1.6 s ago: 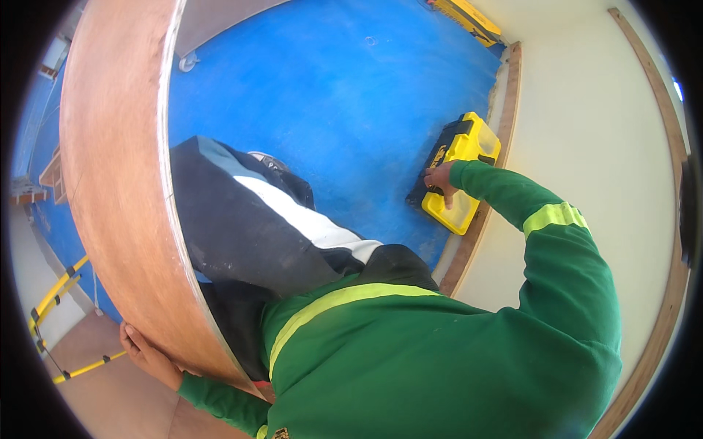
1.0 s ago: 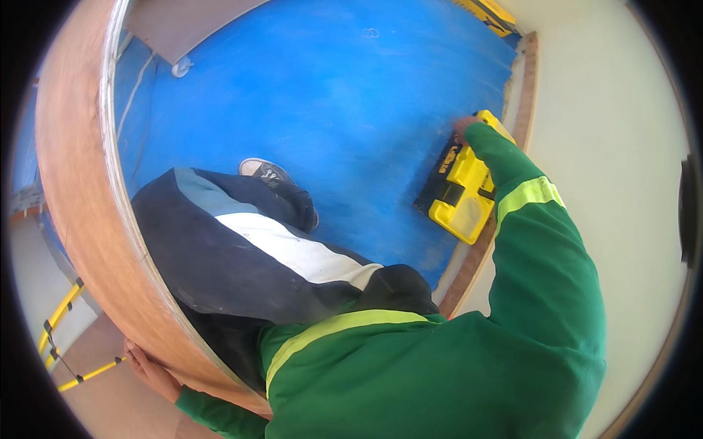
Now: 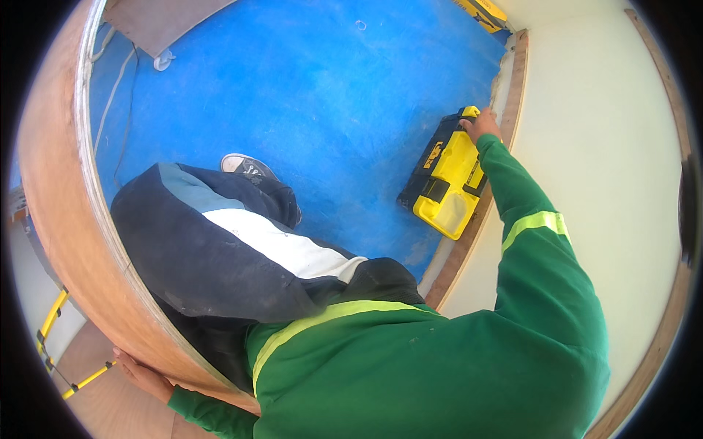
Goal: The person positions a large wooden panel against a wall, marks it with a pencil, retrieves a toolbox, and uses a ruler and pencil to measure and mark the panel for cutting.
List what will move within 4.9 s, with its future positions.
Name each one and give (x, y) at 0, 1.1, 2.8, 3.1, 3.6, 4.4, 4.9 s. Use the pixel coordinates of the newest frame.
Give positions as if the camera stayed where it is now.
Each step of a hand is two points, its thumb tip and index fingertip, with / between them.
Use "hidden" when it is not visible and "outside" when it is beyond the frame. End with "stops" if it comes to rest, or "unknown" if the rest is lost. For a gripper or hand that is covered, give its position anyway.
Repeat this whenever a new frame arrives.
yellow and black toolbox: (449, 176) (454, 173) (458, 176) (462, 173) (458, 169) (424, 141) (429, 144)
long plywood panel: (64, 198) (80, 188) (100, 168) (98, 158) (89, 154) (87, 128) (86, 111)
left hand: (114, 351)/(119, 340) (115, 348)/(119, 332) (117, 343)/(122, 332) (117, 338)/(122, 326) (116, 339)/(124, 330) (115, 339)/(122, 329) (113, 339)/(110, 329)
right hand: (463, 122)/(478, 114) (457, 149)/(469, 146) (452, 193)/(460, 193) (459, 162)/(471, 168) (434, 155)/(446, 157) (390, 132)/(397, 134) (385, 136)/(401, 135)

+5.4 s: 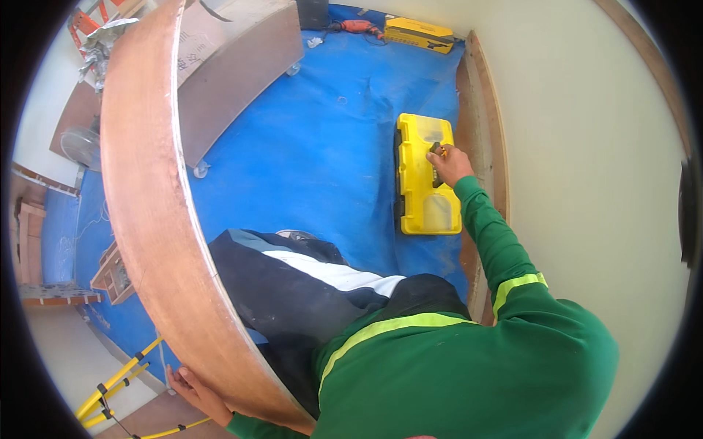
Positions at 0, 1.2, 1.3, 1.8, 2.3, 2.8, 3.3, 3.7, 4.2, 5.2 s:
yellow and black toolbox: (426, 176) (447, 175) stops
long plywood panel: (154, 214) (163, 232) (160, 234) (159, 219) (157, 233) (154, 232) (149, 221) (140, 206) (134, 199) (145, 214)
wooden-handled putty knife: (401, 194) (401, 194) (401, 194) (401, 194) (401, 194) (401, 194) (401, 194) (401, 194) (401, 194) (456, 176)
left hand: (180, 372)/(170, 365) (176, 379)/(169, 372) (176, 381)/(168, 374) (184, 364)/(177, 357) (186, 366)/(179, 358) (185, 366)/(177, 358) (183, 365)/(175, 358) (179, 363)/(171, 357) (174, 358)/(167, 350) (178, 356)/(173, 348)
right hand: (426, 156)/(433, 154) (456, 175)/(469, 173) (457, 178)/(468, 177) (448, 199)/(448, 202) (472, 202)/(475, 205) (471, 199)/(475, 199) (470, 193)/(474, 195) (469, 192)/(471, 193) (427, 174)/(436, 181) (453, 169)/(463, 166)

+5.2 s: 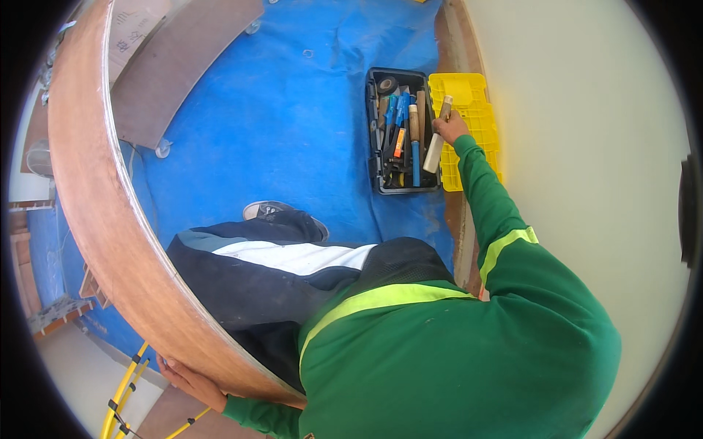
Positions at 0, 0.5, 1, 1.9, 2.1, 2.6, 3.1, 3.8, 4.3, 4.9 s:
long plywood panel: (105, 219) (97, 214) (85, 197) (87, 201) (85, 214) (94, 263) (97, 262) (108, 250) (167, 256) (158, 294)
wooden-handled putty knife: (438, 136) (434, 133) (427, 136) (421, 142) stops
small steel try square: hidden hidden hidden hidden hidden hidden (406, 77) (413, 52) (333, 40) (195, 259)
left hand: (165, 361)/(160, 351) (163, 362)/(158, 353) (162, 363)/(156, 355) (162, 363)/(158, 353) (162, 364)/(159, 356) (162, 366)/(160, 360) (158, 368)/(158, 358) (156, 362)/(156, 352) (162, 342)/(158, 342) (173, 350)/(155, 355)
right hand: (433, 122)/(444, 119) (428, 120)/(441, 114) (422, 121)/(437, 118) (397, 100)/(404, 103) (402, 83)/(408, 84) (401, 82)/(408, 81) (407, 79)/(414, 79) (419, 23)/(425, 25) outside (219, 240)/(198, 220)

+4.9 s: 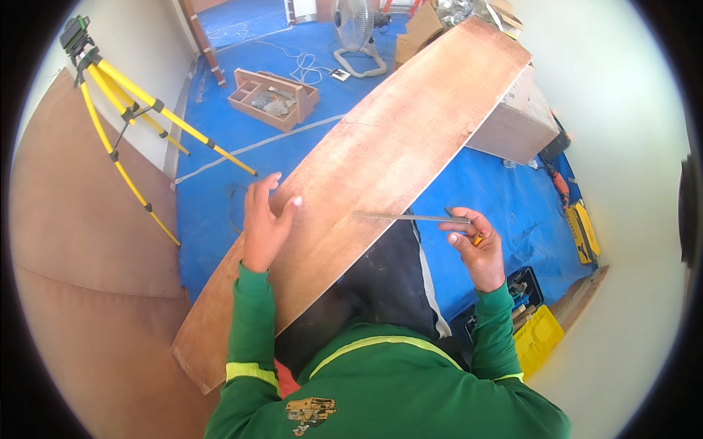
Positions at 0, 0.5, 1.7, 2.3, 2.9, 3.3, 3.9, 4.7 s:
long plywood panel: (357, 181) (365, 169) (375, 110) (399, 139) (381, 159) (361, 167) stops
small steel try square: (423, 217) (423, 234) (469, 299) stops
combination square with steel ruler: hidden hidden hidden (551, 275) (442, 221) (336, 156) (372, 165) (366, 165)
yellow pencil: (478, 238) (485, 246) hidden hidden (524, 174) (467, 185) (434, 233) (431, 237)
left hand: (300, 201)/(281, 178) (368, 239)/(357, 206) (307, 184)/(290, 159) (368, 204)/(358, 169) (382, 254)/(399, 211) (342, 206)/(324, 177) (372, 224)/(357, 191) (377, 229)/(350, 179)
right hand: (451, 233)/(454, 214) (461, 236)/(458, 242) (493, 326)/(491, 333) (560, 322)/(548, 326) (502, 196)/(501, 205) (441, 178)/(434, 182) (408, 231)/(401, 229) (407, 230)/(398, 234)

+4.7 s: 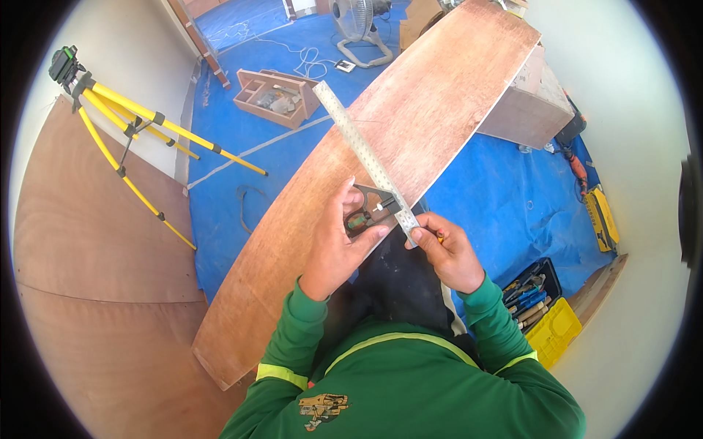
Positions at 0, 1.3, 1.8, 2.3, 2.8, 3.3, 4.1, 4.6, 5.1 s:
combination square with steel ruler: (369, 165) (351, 169) (381, 202) (410, 190) (410, 201) (409, 203) (408, 207) (411, 203) (468, 194)
yellow pencil: (440, 238) hidden hidden (486, 197) (470, 216) (467, 219) (468, 223) (468, 221) (515, 218)
left hand: (384, 231)/(353, 180) (376, 209)/(380, 211) (310, 203)/(292, 178) (398, 200)/(399, 180) (410, 206)/(410, 194) (410, 208)/(412, 195) (410, 211)/(411, 200) (410, 207)/(410, 196) (402, 202)/(406, 189)
right hand: (415, 231)/(407, 235) (412, 230)/(405, 235) (458, 201)/(454, 217) (461, 190)/(455, 199) (438, 214)/(438, 212) (435, 219)/(439, 216) (440, 222)/(436, 217) (438, 223)/(437, 218) (478, 214)/(475, 214)

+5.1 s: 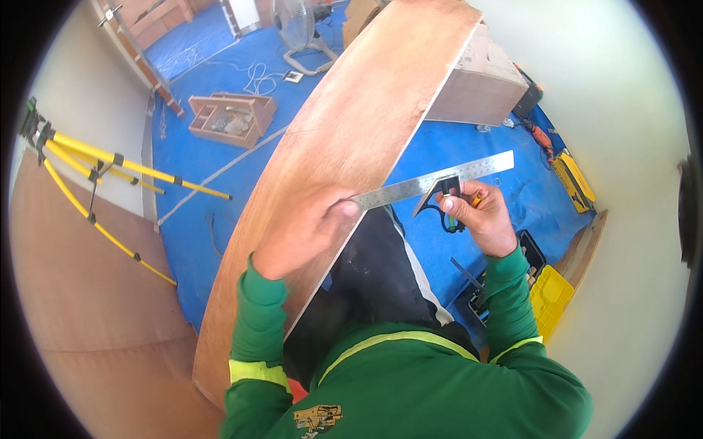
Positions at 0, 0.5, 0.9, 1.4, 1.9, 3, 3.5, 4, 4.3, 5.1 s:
combination square with steel ruler: (423, 184) (419, 161) (413, 161) (393, 173) (393, 178) (402, 178) (411, 185) (403, 191) (395, 192) (332, 187)
yellow pencil: (477, 200) (424, 208) (413, 210) (403, 216) (404, 222) (404, 234) (405, 244) (403, 244) hidden hidden
left hand: (357, 205)/(360, 191) (363, 217)/(368, 223) (357, 210)/(368, 213) (371, 172)/(392, 176) (385, 178)/(396, 172) (390, 184)/(398, 178) (396, 197)/(402, 191) (390, 198)/(400, 186) (379, 210)/(395, 175) (371, 251)/(359, 228)
right hand: (437, 203)/(435, 203) (388, 228)/(400, 232) (381, 233)/(396, 234) (375, 239)/(393, 236) (376, 250)/(392, 244) (376, 249)/(381, 246) (380, 258)/(386, 258) (379, 261)/(388, 260) (390, 264)/(394, 231) (394, 242)/(393, 245)

